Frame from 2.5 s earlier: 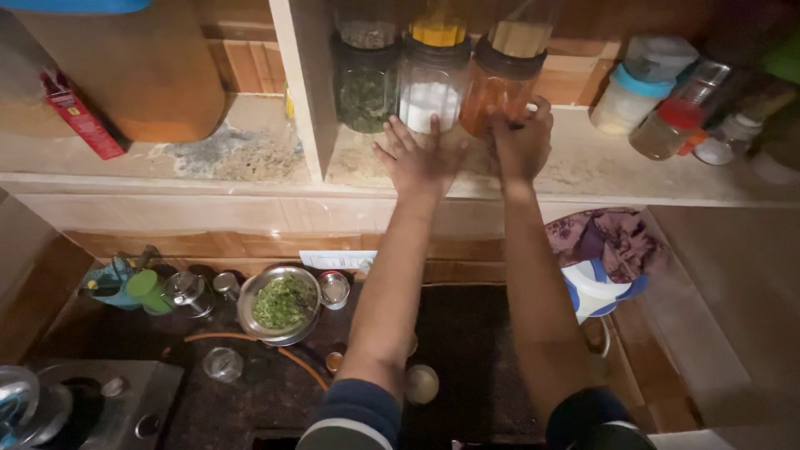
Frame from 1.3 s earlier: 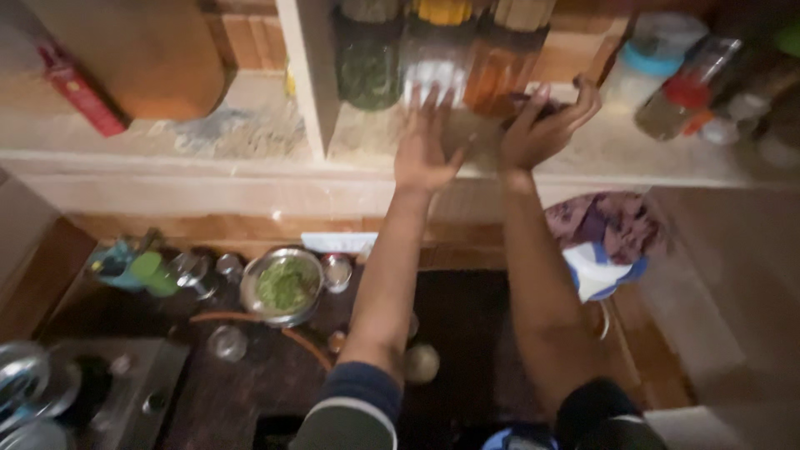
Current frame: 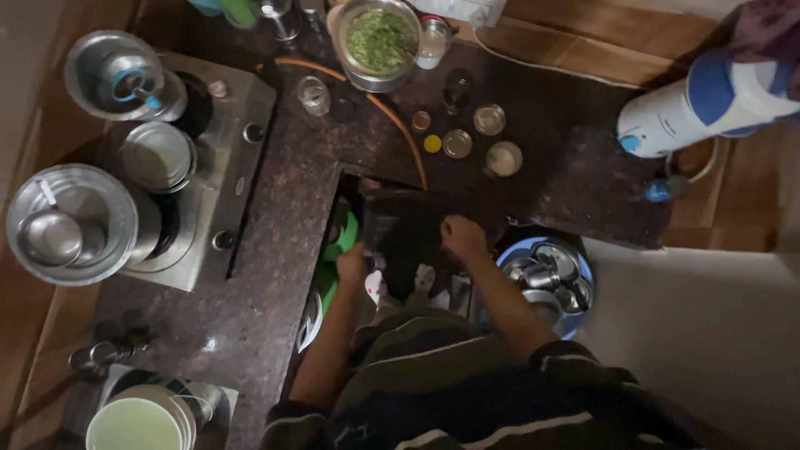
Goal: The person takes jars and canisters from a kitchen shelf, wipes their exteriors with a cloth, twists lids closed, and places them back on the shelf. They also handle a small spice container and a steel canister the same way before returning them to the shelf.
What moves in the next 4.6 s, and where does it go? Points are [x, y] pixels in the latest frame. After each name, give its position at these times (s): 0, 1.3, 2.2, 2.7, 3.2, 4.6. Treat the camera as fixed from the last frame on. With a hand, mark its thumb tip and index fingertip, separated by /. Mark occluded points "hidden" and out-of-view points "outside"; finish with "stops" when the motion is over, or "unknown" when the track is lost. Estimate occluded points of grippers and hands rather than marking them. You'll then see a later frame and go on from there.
clear plastic jar: [312, 95] [312, 95] [304, 77] [296, 105] [339, 203] [369, 240]
pink and purple floral cloth: hidden [377, 212] [296, 188] stops
left hand: [369, 239]/[368, 242] [352, 263]/[354, 265] [318, 99]/[297, 76] [297, 114]/[286, 118] [352, 226]/[286, 176] [392, 267]/[351, 217]
right hand: [442, 228]/[446, 227] [362, 195]/[364, 181] [375, 172]/[372, 164] [402, 188]/[405, 175] [330, 225]/[314, 165] [382, 244]/[388, 232]

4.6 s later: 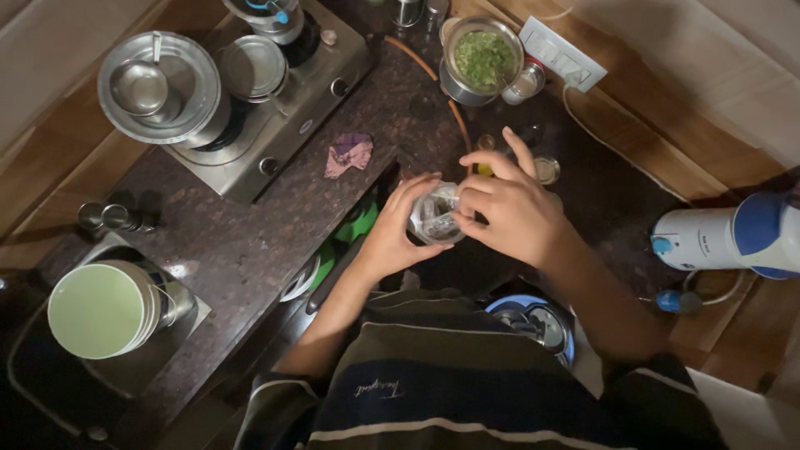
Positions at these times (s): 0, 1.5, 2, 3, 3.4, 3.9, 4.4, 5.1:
clear plastic jar: [436, 214] [437, 208] [436, 204] [423, 199] [428, 197] [416, 205] [363, 171] [340, 116]
left hand: [447, 248]/[436, 181] [447, 242]/[435, 176] [444, 237]/[432, 171] [439, 230]/[419, 165] [440, 232]/[423, 168] [432, 236]/[420, 175] [384, 195]/[350, 155] [361, 139]/[323, 113]
right hand: [457, 218]/[468, 210] [458, 189]/[460, 182] [460, 205]/[447, 187] [442, 221]/[435, 211] [455, 178]/[443, 175] [451, 232]/[443, 228] [415, 172]/[409, 169] [415, 111]/[426, 108]

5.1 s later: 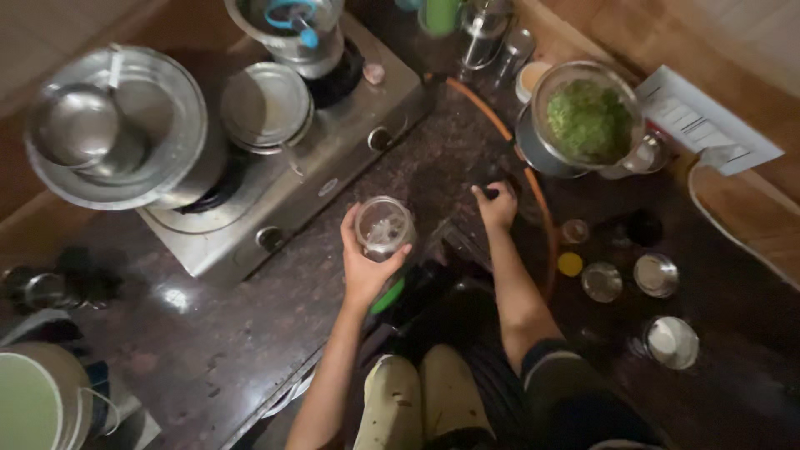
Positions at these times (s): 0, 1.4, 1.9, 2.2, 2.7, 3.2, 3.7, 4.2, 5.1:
clear plastic jar: [384, 228] outside outside outside outside outside outside outside [326, 306]
dark round jar lid: [488, 180] outside outside outside outside outside outside outside [303, 281]
left hand: [408, 248]/[359, 206] outside outside outside outside outside outside outside [317, 312]/[279, 285]
right hand: [473, 187]/[488, 186] outside outside outside/[781, 448] outside outside outside outside [415, 187]/[422, 198]

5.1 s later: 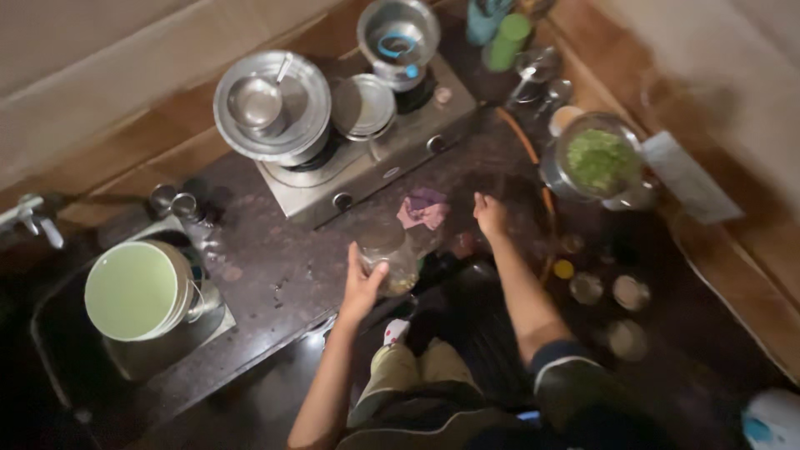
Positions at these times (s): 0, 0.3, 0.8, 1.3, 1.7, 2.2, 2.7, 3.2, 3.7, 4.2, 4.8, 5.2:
clear plastic jar: [390, 262] [361, 246] [406, 200] [512, 204] [534, 234] [555, 271] [569, 283] [551, 268] [536, 240] [553, 247] [582, 293] [573, 284]
dark round jar lid: [381, 238] [343, 225] [394, 168] [515, 158] [545, 182] [568, 209] [587, 210] [574, 208] [556, 164] [569, 175] [620, 217] [610, 219]
pink and purple floral cloth: [422, 209] [419, 217] [458, 189] [504, 202] [533, 203] [554, 208] [580, 179] [550, 194] [524, 203] [529, 203] [572, 237] [570, 225]
left hand: [385, 264]/[357, 240] [346, 252]/[342, 237] [376, 194]/[383, 171] [487, 206]/[483, 153] [521, 228]/[509, 171] [524, 257]/[530, 188] [522, 254]/[566, 214] [558, 271]/[528, 192] [522, 232]/[515, 161] [521, 245]/[532, 176] [539, 269]/[549, 200] [586, 289]/[521, 194]
right hand: [469, 191]/[472, 201] [433, 237]/[427, 220] [465, 214]/[472, 189] [513, 311]/[524, 264] [558, 329]/[569, 288] [609, 331]/[611, 265] [665, 314]/[682, 229] [572, 346]/[603, 283] [553, 339]/[588, 290] [607, 344]/[610, 285] [648, 380]/[676, 287] [636, 355]/[661, 266]

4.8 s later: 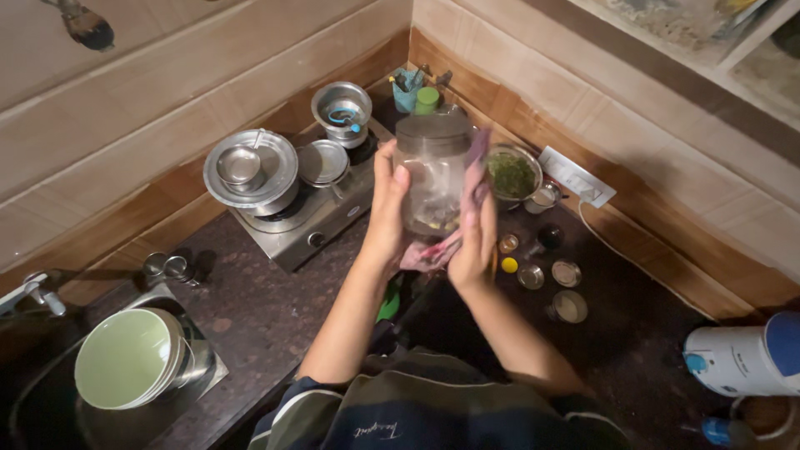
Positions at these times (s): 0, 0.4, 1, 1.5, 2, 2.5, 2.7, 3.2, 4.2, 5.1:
clear plastic jar: [432, 183] [429, 182] [420, 177] [431, 181] [439, 194] [438, 201] [446, 203] [444, 200] [428, 235] [425, 242]
dark round jar lid: [434, 131] [434, 137] [419, 128] [430, 132] [439, 144] [440, 153] [448, 160] [446, 178] hidden [438, 226]
pink and purple floral cloth: [465, 200] [464, 193] [437, 190] [464, 196] [480, 185] [481, 196] [477, 217] [458, 267] [437, 216] [457, 248]
left hand: [401, 168]/[407, 141] [435, 181]/[391, 142] [416, 171]/[401, 137] [401, 169]/[400, 139] [440, 203]/[412, 143] [434, 209]/[412, 147] [440, 220]/[421, 144] [461, 222]/[413, 152] [439, 241]/[423, 184] [437, 274]/[413, 197]
right hand: [474, 216]/[478, 166] [465, 205]/[472, 161] [450, 206]/[448, 168] [475, 192]/[476, 147] [487, 195]/[488, 151] [494, 204]/[485, 161] [498, 199]/[497, 150] [455, 196]/[427, 177] [454, 199]/[436, 197] [450, 213]/[441, 198]

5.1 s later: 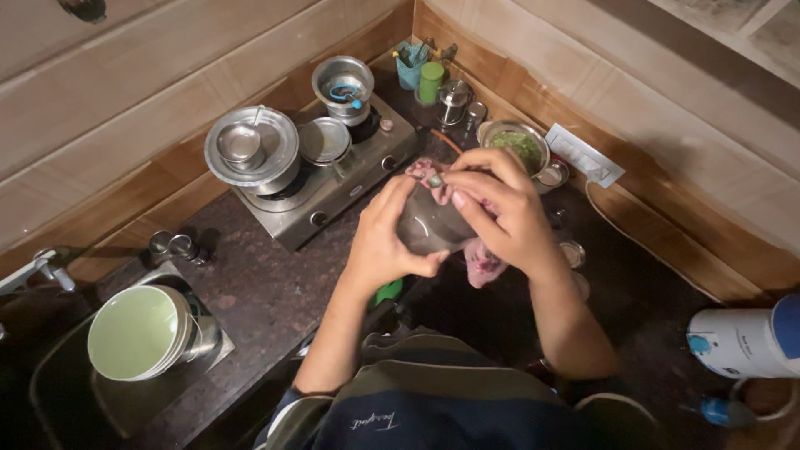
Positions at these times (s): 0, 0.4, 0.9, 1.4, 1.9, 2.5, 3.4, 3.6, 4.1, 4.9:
clear plastic jar: [431, 225] [436, 222] [432, 223] [435, 223] [431, 215] [423, 208] [406, 206] [395, 214] [382, 207] [300, 253]
dark round jar lid: [445, 207] [453, 205] [447, 210] [450, 212] [448, 201] [440, 185] [421, 183] [408, 198] [390, 192] [284, 239]
pink and purple floral cloth: [465, 231] [473, 238] [467, 234] [472, 238] [481, 255] [474, 275] [446, 256] [444, 260] [438, 262] [360, 219]
left hand: [444, 257]/[419, 178] [449, 258]/[430, 173] [444, 254]/[427, 173] [444, 259]/[429, 177] [446, 251]/[423, 171] [438, 243]/[409, 165] [416, 238]/[394, 165] [411, 243]/[389, 169] [393, 234]/[364, 174] [306, 262]/[273, 248]
right hand: [458, 195]/[449, 178] [477, 185]/[471, 172] [461, 205]/[453, 197] [465, 207]/[456, 199] [490, 194]/[479, 175] [461, 214]/[454, 206] [443, 225]/[421, 215] [431, 204]/[405, 188] [440, 211]/[422, 189] [378, 227]/[376, 219]

